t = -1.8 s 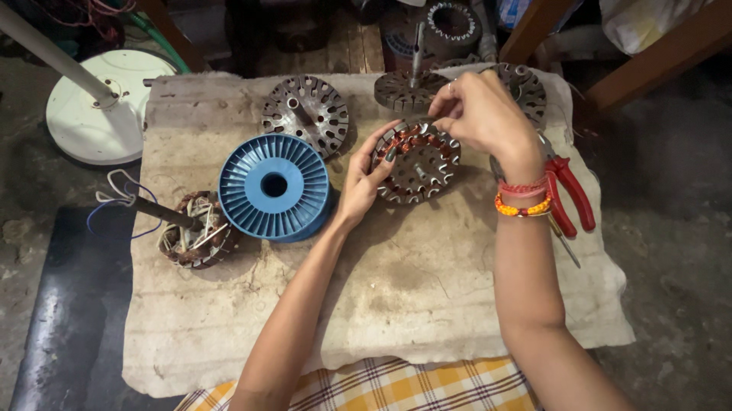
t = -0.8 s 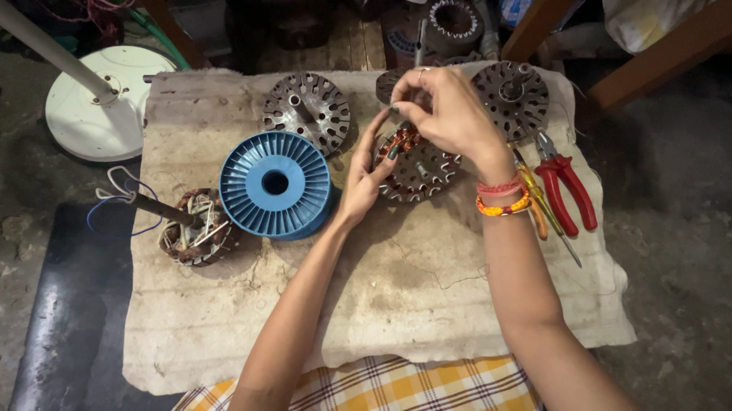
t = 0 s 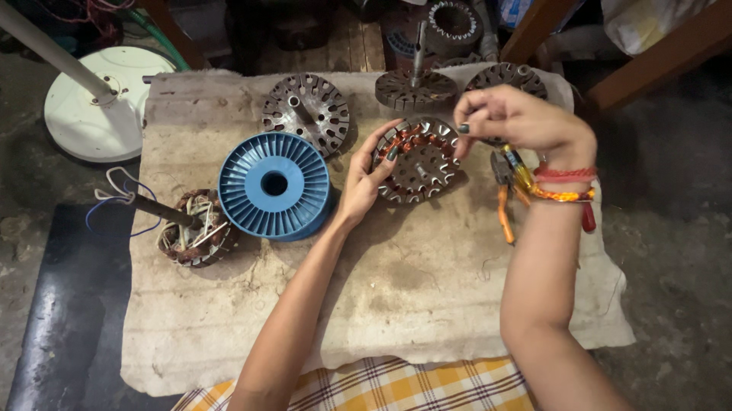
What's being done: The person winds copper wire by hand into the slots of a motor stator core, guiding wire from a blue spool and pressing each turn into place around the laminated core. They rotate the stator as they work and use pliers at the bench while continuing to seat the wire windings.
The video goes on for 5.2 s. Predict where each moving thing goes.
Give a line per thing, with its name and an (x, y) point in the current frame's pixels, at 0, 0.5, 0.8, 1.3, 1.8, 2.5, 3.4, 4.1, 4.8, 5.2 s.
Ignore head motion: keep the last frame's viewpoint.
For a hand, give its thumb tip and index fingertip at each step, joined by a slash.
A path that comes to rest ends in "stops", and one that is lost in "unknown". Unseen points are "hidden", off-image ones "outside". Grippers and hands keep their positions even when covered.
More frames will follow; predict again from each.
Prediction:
thin copper wire strand: (457, 132) (461, 129) (461, 91) (435, 122) (419, 113) (400, 96) (464, 112) (524, 109) (432, 121) (430, 119)
right hand: (467, 131)/(459, 131) (470, 129)/(465, 119) (473, 89)/(472, 69) (442, 130)/(440, 112) (434, 109)/(427, 105) (406, 81)/(402, 78) (479, 112)/(466, 104) (591, 80)/(578, 63) (438, 121)/(425, 94) (439, 116)/(434, 108)

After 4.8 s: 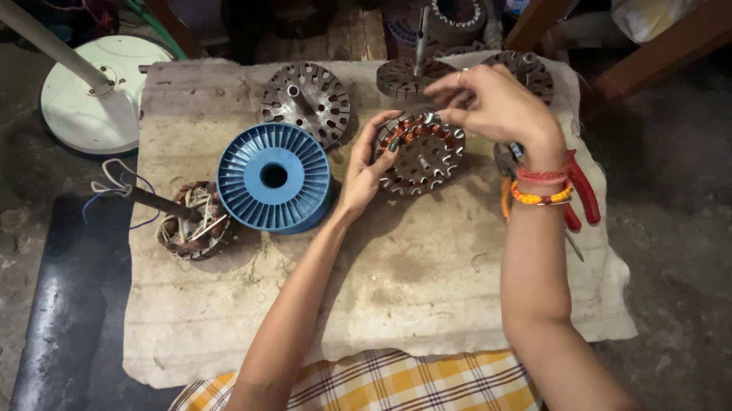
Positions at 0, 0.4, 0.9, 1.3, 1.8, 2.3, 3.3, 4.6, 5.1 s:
thin copper wire strand: (435, 112) (432, 110) (409, 94) (383, 116) (404, 102) (461, 119) (434, 124) (389, 102) (404, 106)
right hand: (440, 111)/(428, 84) (441, 106)/(436, 98) (420, 90)/(412, 86) (394, 110)/(389, 108) (413, 101)/(406, 98) (477, 120)/(468, 115) (441, 131)/(437, 95) (395, 95)/(387, 92) (419, 100)/(408, 96)

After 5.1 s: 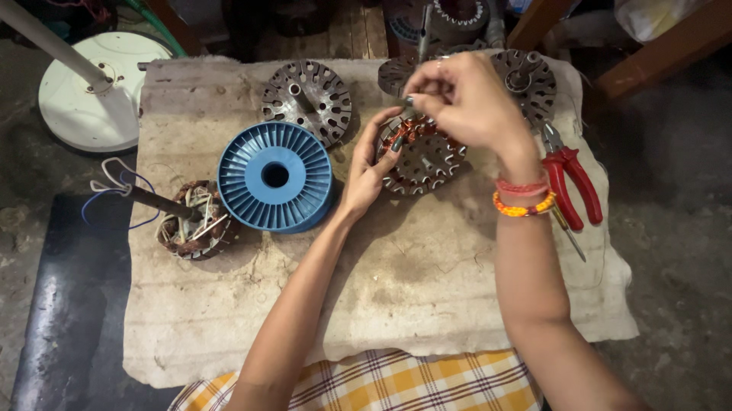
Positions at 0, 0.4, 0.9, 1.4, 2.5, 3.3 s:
thin copper wire strand: (405, 105) (471, 100) (485, 119) (435, 118) (399, 100) (389, 114)
right hand: (420, 99)/(409, 95) (491, 90)/(481, 91) (502, 121)/(496, 114) (438, 121)/(434, 76) (409, 93)/(402, 87) (397, 110)/(387, 106)

